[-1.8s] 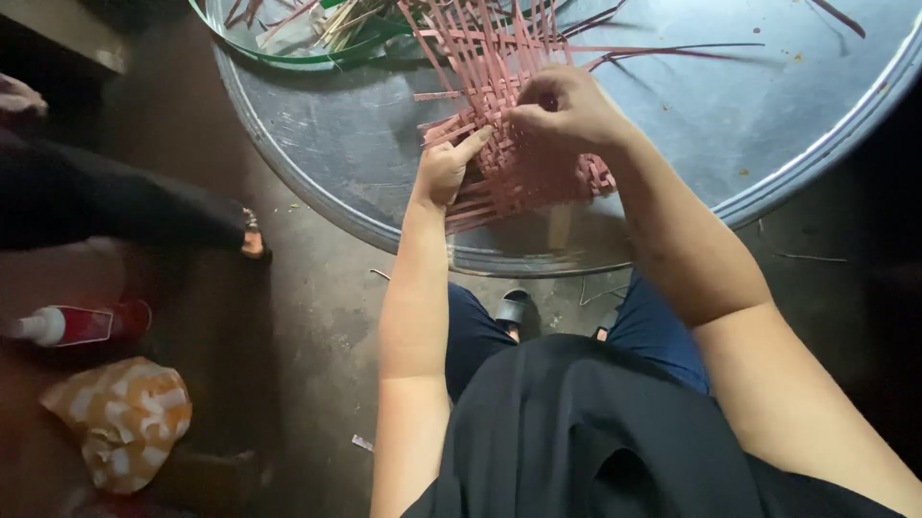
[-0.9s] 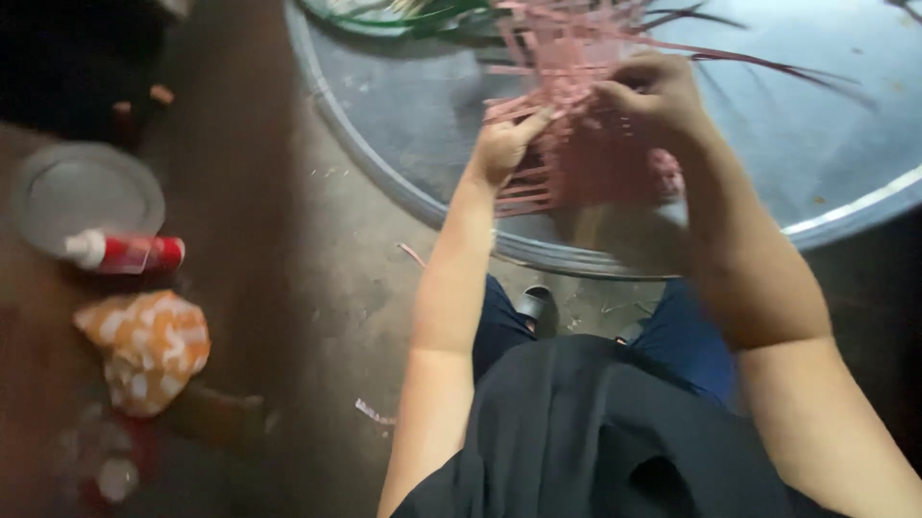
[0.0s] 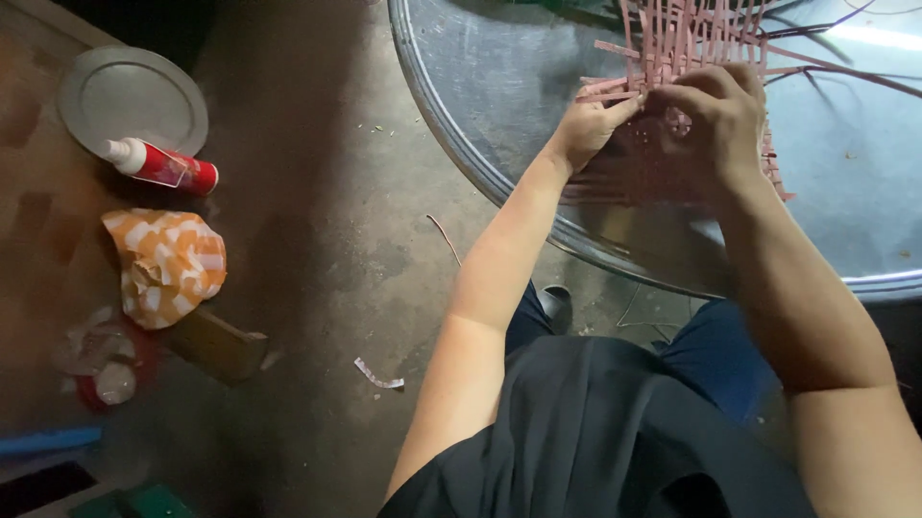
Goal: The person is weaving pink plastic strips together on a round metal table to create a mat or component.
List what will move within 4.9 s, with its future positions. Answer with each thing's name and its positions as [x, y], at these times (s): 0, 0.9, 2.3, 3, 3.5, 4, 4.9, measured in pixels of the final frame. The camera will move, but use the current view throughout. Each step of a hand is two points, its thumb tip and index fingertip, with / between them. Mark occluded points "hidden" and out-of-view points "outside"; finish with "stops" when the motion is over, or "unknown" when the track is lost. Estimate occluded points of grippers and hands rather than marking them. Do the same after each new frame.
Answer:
pink woven strip mat: [689, 129] [697, 132] [685, 147] [692, 156] [695, 158] stops
left hand: [644, 99]/[657, 92] [651, 105]/[664, 96] [646, 80]/[612, 122] [651, 105]/[644, 120] [638, 136]/[665, 108] [644, 135]/[672, 119] [665, 140]/[675, 112]
right hand: [659, 111]/[654, 92] [660, 100]/[653, 125] [648, 124]/[653, 118] [659, 124]/[655, 117] [665, 107]/[663, 112] [667, 110]/[674, 116] [697, 131]/[693, 138]

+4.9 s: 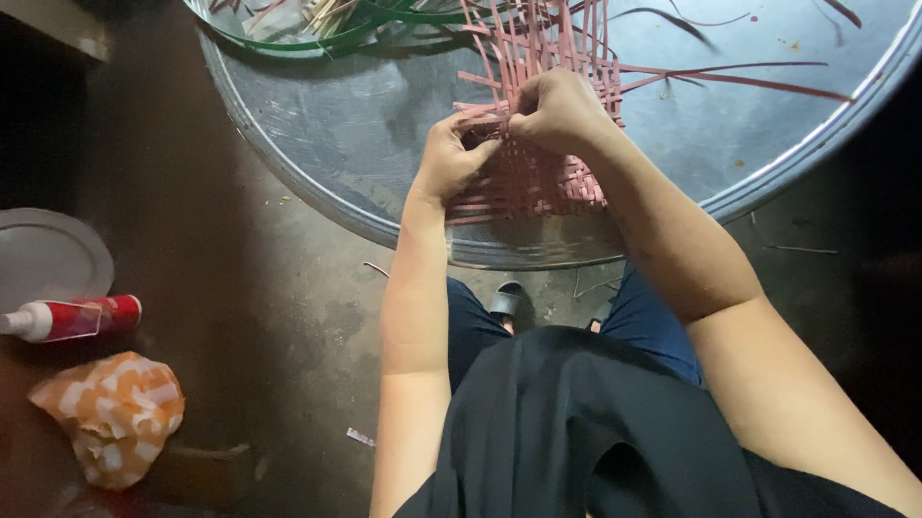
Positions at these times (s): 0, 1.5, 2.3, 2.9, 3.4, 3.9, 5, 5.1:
left hand: [504, 138]/[502, 112] [494, 129]/[493, 120] [477, 132]/[485, 129] [513, 139]/[501, 93] [566, 170]/[536, 114] [542, 142]/[525, 91] [489, 132]/[495, 111] [496, 127]/[496, 111]
right hand: [522, 123]/[521, 130] [508, 123]/[509, 117] [494, 135]/[519, 127] [549, 21]/[539, 54] [557, 114]/[571, 90] [546, 138]/[565, 78] [537, 107]/[530, 85] [556, 89]/[548, 89]

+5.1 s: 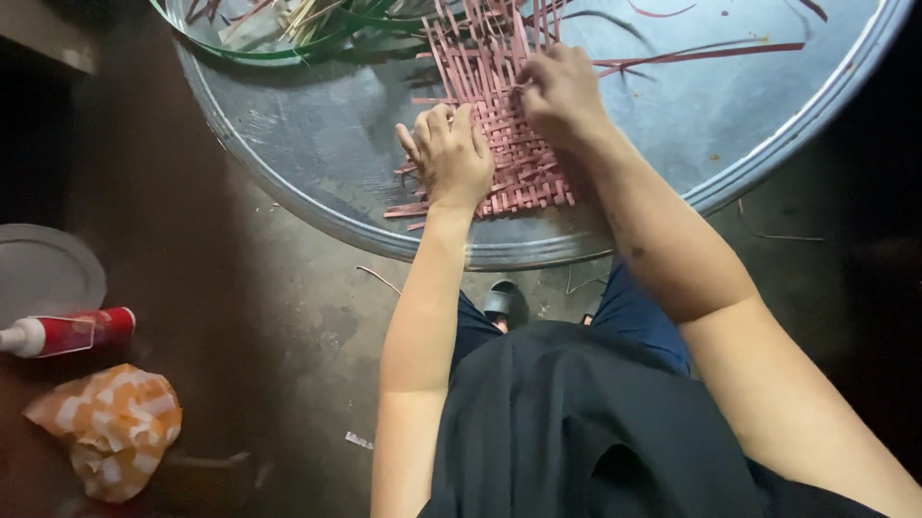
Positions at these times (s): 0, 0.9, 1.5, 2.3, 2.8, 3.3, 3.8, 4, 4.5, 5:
left hand: [473, 128]/[472, 113] [489, 122]/[482, 113] [494, 122]/[479, 85] [492, 133]/[495, 101] [481, 140]/[504, 118] [501, 122]/[514, 103] [564, 158]/[560, 113] [562, 160]/[559, 112] [562, 160]/[556, 111] [504, 133]/[514, 123]
right hand: [531, 89]/[524, 89] [530, 99]/[529, 83] [506, 102]/[520, 96] [513, 111]/[524, 103] [645, 42]/[635, 48] [593, 129]/[592, 116] [632, 106]/[627, 97] [656, 103]/[652, 98] [588, 75]/[594, 45] [658, 80]/[673, 66]

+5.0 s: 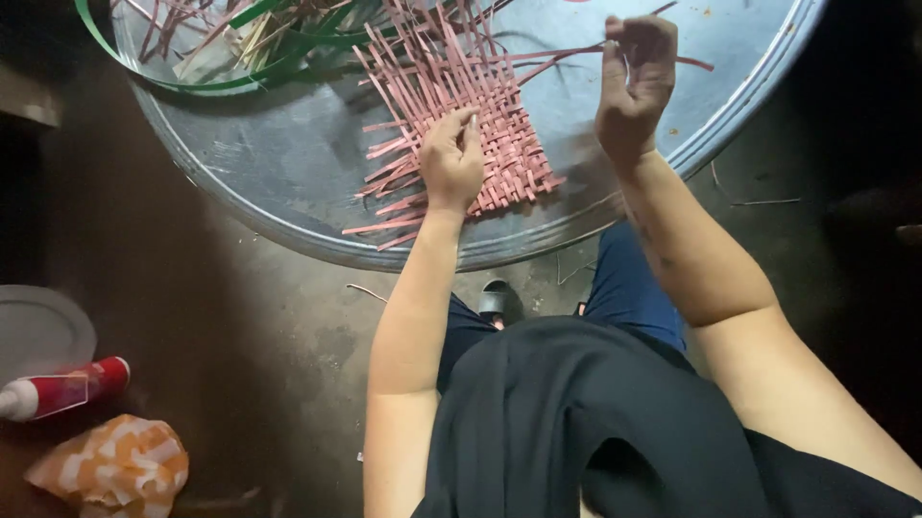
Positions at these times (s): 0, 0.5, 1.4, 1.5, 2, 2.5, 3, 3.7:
left hand: [471, 122]/[480, 111] [480, 123]/[486, 117] [519, 131]/[491, 87] [516, 128]/[484, 86] [537, 123]/[518, 75] [522, 135]/[504, 87] [525, 131]/[509, 89] [459, 126]/[462, 127]
right hand: [612, 48]/[623, 31] [541, 36]/[532, 27] outside/[504, 31] [514, 33]/[504, 47] [552, 1]/[550, 9] [528, 21]/[524, 33] [495, 21]/[487, 37] [430, 82]/[443, 92]

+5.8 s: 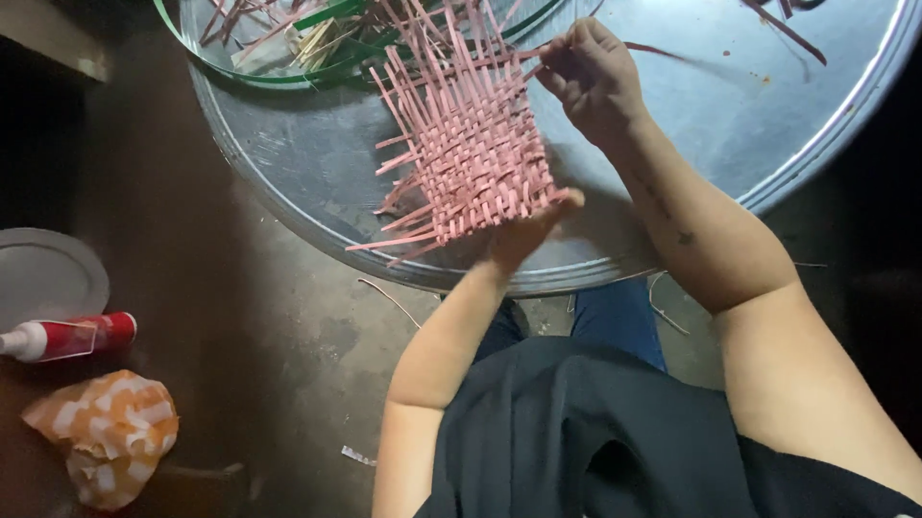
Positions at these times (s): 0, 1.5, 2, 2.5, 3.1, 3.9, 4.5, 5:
pink woven strip mat: [478, 155] [379, 94] [377, 84] [374, 83] [385, 77] [407, 75] stops
left hand: [574, 206]/[563, 186] [447, 103]/[461, 86] [441, 102]/[438, 89] [443, 102]/[440, 90] [453, 96]/[470, 105] [491, 116]/[470, 97] [495, 109]/[476, 93] [474, 108]/[474, 110]
right hand: [579, 28]/[566, 45] [545, 78]/[524, 92] [505, 127]/[485, 137] [486, 166]/[481, 167] [532, 82]/[512, 72] [505, 106]/[498, 100] [504, 104]/[508, 120] [506, 106]/[508, 117]

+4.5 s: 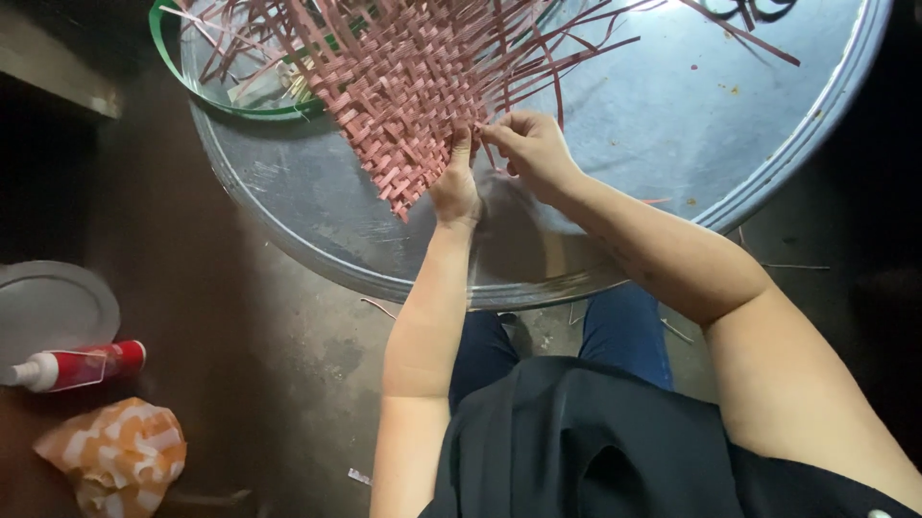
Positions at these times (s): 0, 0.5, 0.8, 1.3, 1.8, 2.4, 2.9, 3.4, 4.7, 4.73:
pink woven strip mat: [396, 104] [395, 102] [399, 104] [405, 110] [402, 113] [408, 115] [410, 112] [393, 120] [420, 95] [423, 93]
left hand: [476, 132]/[458, 118] [456, 132]/[457, 133] [462, 127]/[457, 119] [463, 133]/[465, 121] [467, 133]/[468, 117] [470, 132]/[471, 115] [468, 131]/[477, 117] [446, 134]/[451, 126] [473, 125]/[493, 135] [477, 125]/[500, 139]
right hand: [483, 127]/[488, 142] [484, 129]/[488, 139] [486, 128]/[488, 139] [490, 130]/[490, 140] [489, 124]/[491, 135] [489, 130]/[493, 141] [486, 130]/[488, 141] [476, 135]/[478, 141] [503, 106]/[500, 91] [505, 110]/[499, 91]

